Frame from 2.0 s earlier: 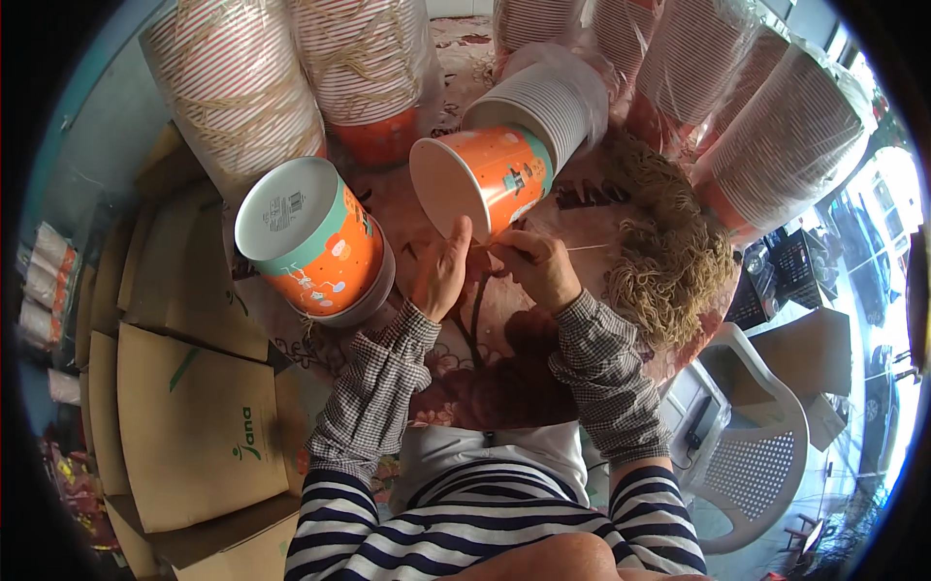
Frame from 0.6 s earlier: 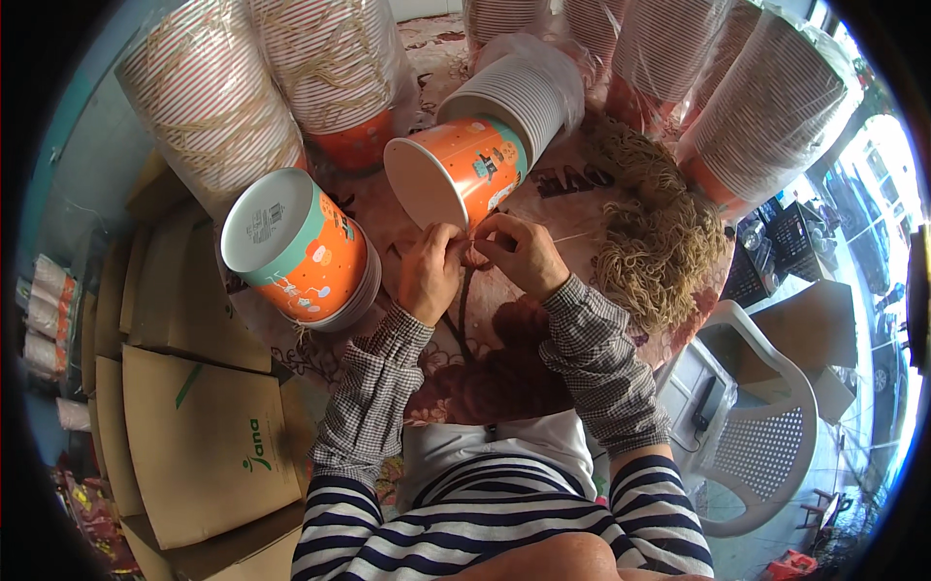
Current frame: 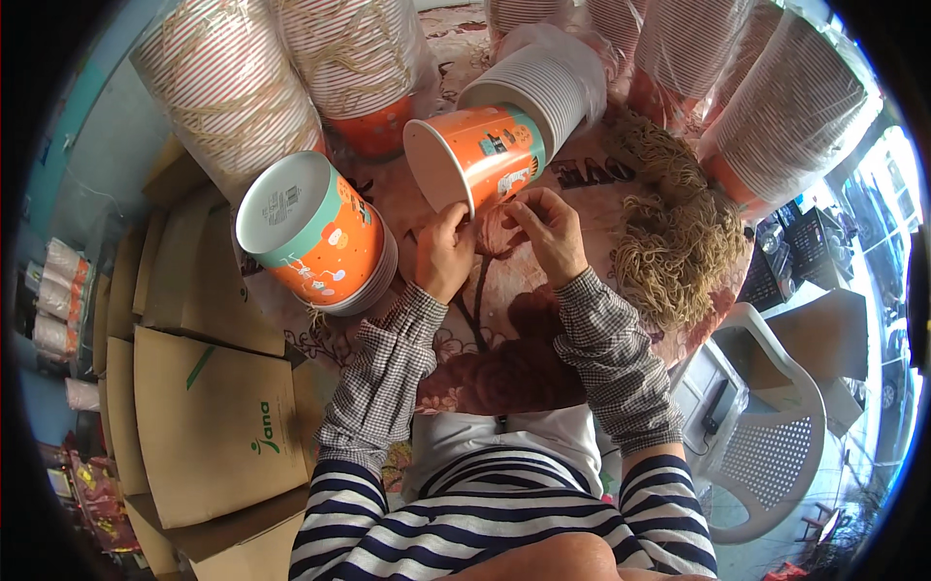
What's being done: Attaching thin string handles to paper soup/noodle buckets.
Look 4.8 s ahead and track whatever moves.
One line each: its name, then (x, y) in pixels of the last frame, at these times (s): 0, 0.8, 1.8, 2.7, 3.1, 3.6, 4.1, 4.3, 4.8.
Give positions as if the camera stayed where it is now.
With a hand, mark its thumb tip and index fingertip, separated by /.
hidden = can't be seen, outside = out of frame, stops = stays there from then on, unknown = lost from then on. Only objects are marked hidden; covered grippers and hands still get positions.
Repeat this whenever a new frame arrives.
thin tan string: (511, 211) (514, 193) (507, 206) (542, 211) (502, 205) (540, 213) (541, 208) (541, 208) (541, 199)
left hand: (481, 221)/(472, 208) (466, 232)/(463, 208) (492, 228)/(486, 211) (461, 204)/(458, 198) (471, 231)/(473, 216) (470, 215)/(468, 205) (483, 214)/(472, 200) (483, 215)/(476, 201) (480, 222)/(484, 212)
right hand: (516, 204)/(514, 206) (529, 194)/(525, 192) (512, 208)/(511, 204) (501, 219)/(501, 214) (508, 212)/(507, 208) (503, 218)/(503, 208) stops

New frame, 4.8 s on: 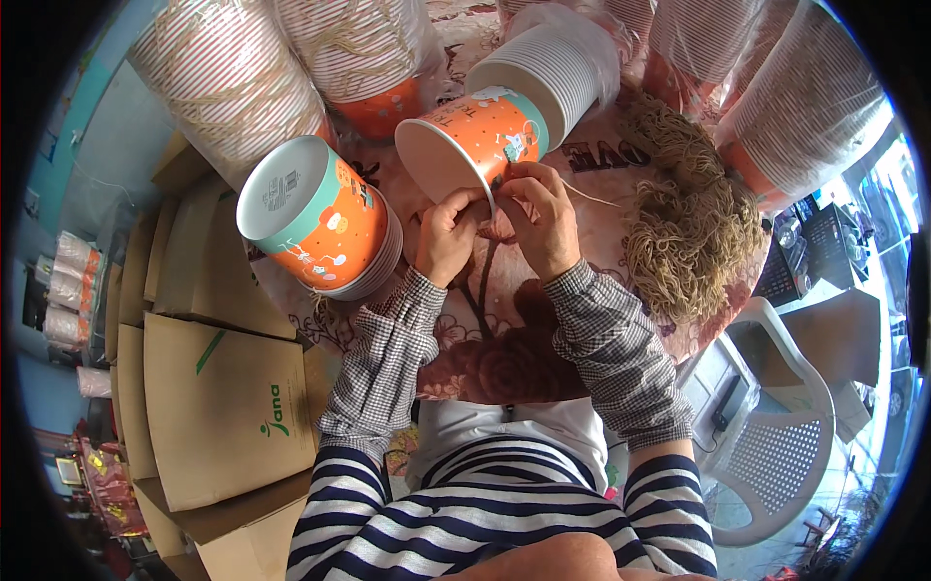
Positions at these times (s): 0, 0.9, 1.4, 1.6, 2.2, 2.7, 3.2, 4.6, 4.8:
orange and teal paper bucket: (471, 145) (445, 143) (429, 146) (431, 146) (422, 140) (425, 145) (429, 145) (441, 149) (440, 150)
thin tan string: (553, 183) (530, 186) (555, 198) (508, 207) (539, 186) (506, 191) (504, 195) (520, 199) (522, 198)
left hand: (489, 206)/(494, 195) (510, 192)/(508, 188) (492, 188)/(489, 185) (495, 190)/(493, 185) (479, 178)/(482, 174) (497, 188)/(487, 159) (496, 185)/(490, 170) (517, 203)/(514, 184) (514, 201)/(510, 184)
right hand: (507, 202)/(512, 190) (535, 197)/(532, 186) (644, 162)/(648, 149) (507, 221)/(508, 200) (538, 199)/(540, 189) (525, 210)/(523, 200) (525, 212)/(523, 202) (528, 203)/(525, 195) (536, 195)/(535, 194)

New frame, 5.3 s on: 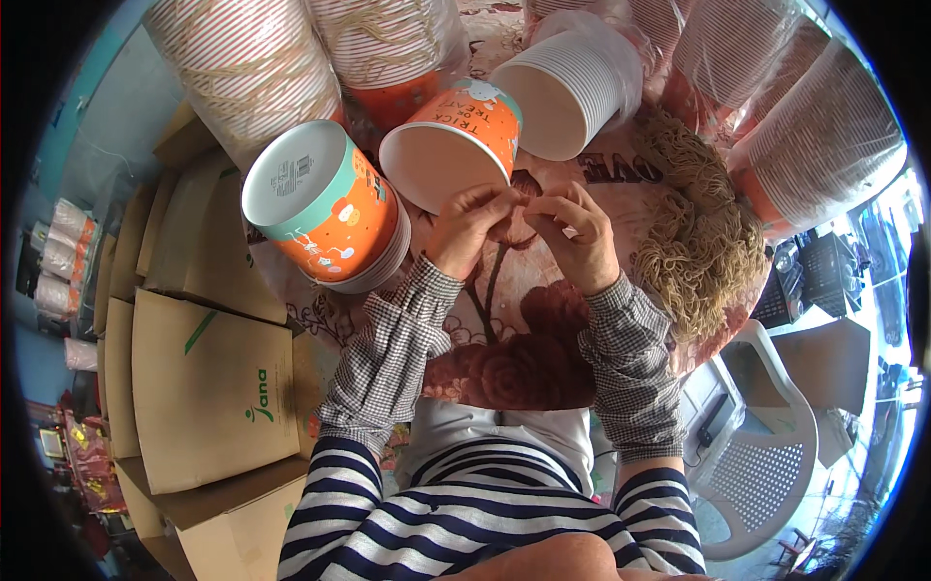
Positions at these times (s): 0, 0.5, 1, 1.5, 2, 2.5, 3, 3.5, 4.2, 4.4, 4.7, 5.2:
orange and teal paper bucket: (451, 147) (454, 148) (454, 148) (453, 148) (456, 148) (457, 149) (456, 148) (451, 145) (448, 144) (428, 137) (434, 139) (448, 136)
thin tan string: (524, 206) (526, 205) (520, 206) (524, 205) (523, 210) (525, 205) (520, 199) (512, 202) (516, 209) (496, 200) (497, 201) (527, 213)
left hand: (511, 191)/(522, 199) (522, 200)/(528, 203) (519, 202)/(518, 199) (519, 210)/(519, 199) (517, 205)/(522, 213) (517, 204)/(525, 204) (502, 190)/(506, 189) (492, 188)/(495, 189) (513, 221)/(514, 205) (516, 215)/(522, 207) (509, 210)/(516, 209) (475, 190)/(484, 189)
right hand: (533, 219)/(532, 207) (537, 206)/(534, 204) (530, 214)/(535, 208) (535, 214)/(538, 207) (532, 216)/(533, 203) (534, 211)/(537, 201) (541, 207)/(541, 203) (526, 215)/(528, 202) (537, 217)/(544, 209) (533, 223)/(539, 216) (525, 227)/(530, 225) (575, 227)/(581, 221)

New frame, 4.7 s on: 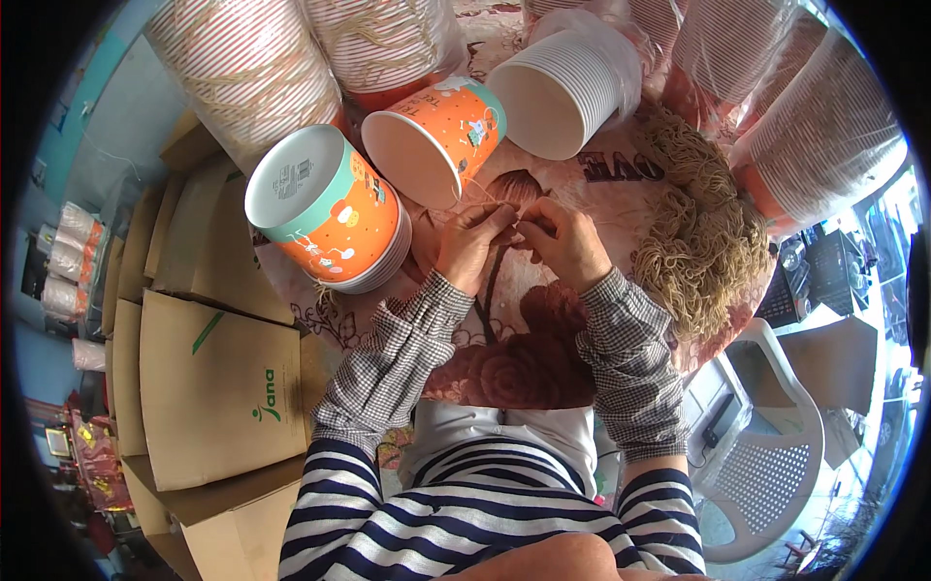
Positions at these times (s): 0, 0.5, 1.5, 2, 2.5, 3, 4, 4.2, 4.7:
orange and teal paper bucket: (433, 141) (447, 138) (473, 137) (510, 180) (508, 161) (490, 146) stops
thin tan string: (496, 200) (527, 213) (501, 239) (498, 271) (503, 245) (504, 214) (509, 223) (513, 231) (516, 226)
left hand: (508, 209)/(515, 208) (474, 190)/(484, 189) (472, 188)/(482, 198) (449, 183)/(438, 173) (438, 176)/(435, 179) (528, 227)/(531, 229) (521, 216)/(527, 218) (532, 236)/(530, 232) (513, 213)/(518, 220)
right hand: (524, 227)/(529, 224) (576, 225)/(582, 220) (515, 258)/(514, 258) (581, 247)/(559, 240) (586, 229)/(568, 224) (552, 241)/(524, 194) (563, 229)/(551, 220) (558, 231)/(554, 223) (536, 228)/(534, 226)

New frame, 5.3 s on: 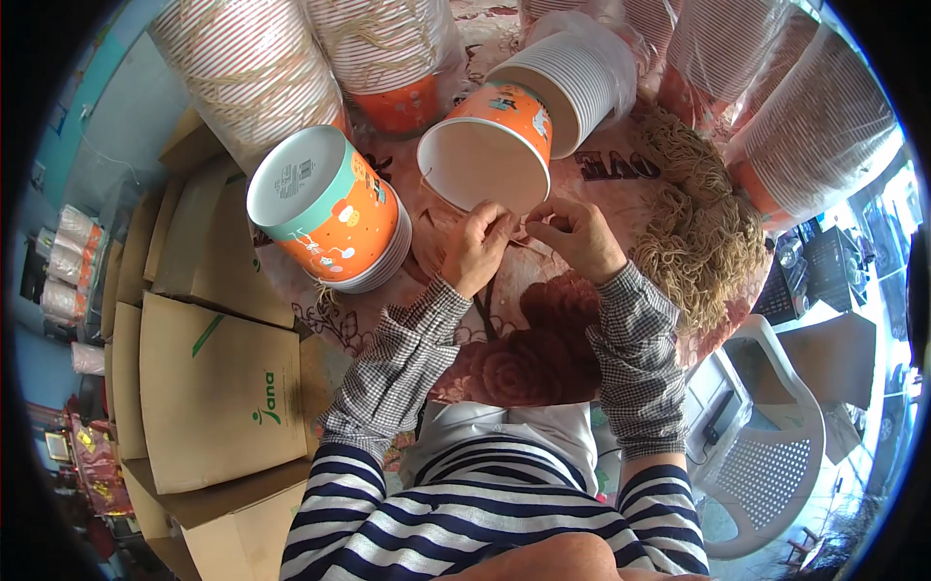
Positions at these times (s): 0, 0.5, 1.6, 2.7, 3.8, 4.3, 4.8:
thin tan string: (514, 224) (521, 205) (486, 199) (489, 202) (482, 204) (492, 204) (492, 205)
left hand: (516, 214)/(512, 216) (527, 223)/(521, 190) (465, 190)/(464, 196) (480, 195)/(469, 178) (476, 197)/(474, 181) (491, 205)/(484, 186) (490, 209)/(480, 177)
right hand: (534, 227)/(535, 224) (554, 196)/(549, 190) (511, 200)/(511, 199) (506, 209)/(508, 206) (500, 209)/(503, 204) (507, 201)/(510, 200) (508, 201)/(511, 200)

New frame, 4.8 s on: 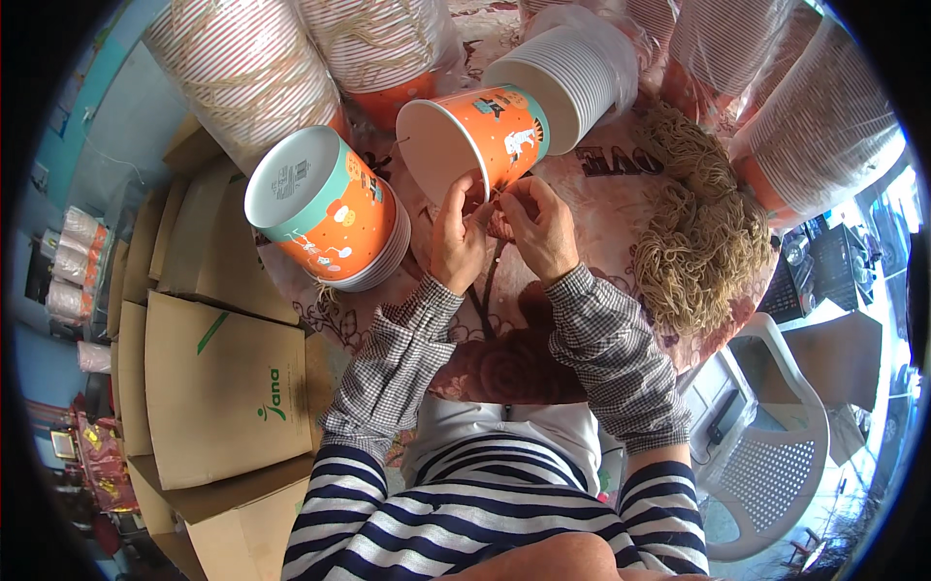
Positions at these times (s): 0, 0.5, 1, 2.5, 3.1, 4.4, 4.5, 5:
orange and teal paper bucket: (471, 144) (481, 146) (465, 143) (465, 145) (459, 141) (471, 164) stops
thin tan string: (490, 202) (496, 202) (495, 203) (501, 195) (474, 199) (530, 163) (533, 173) (512, 178)
left hand: (488, 206)/(477, 174) (496, 207)/(493, 192) (490, 201)/(490, 184) (496, 211)/(509, 172) (474, 181)/(475, 171) (517, 175)/(517, 160) (524, 181)/(525, 166) (508, 182)/(513, 174)
right hand: (506, 198)/(510, 197) (505, 200)/(510, 194) (507, 202)/(510, 193) (509, 205)/(511, 194) (487, 224)/(485, 212) (546, 172)/(540, 173) (541, 181)/(538, 177) (525, 200)/(517, 186)

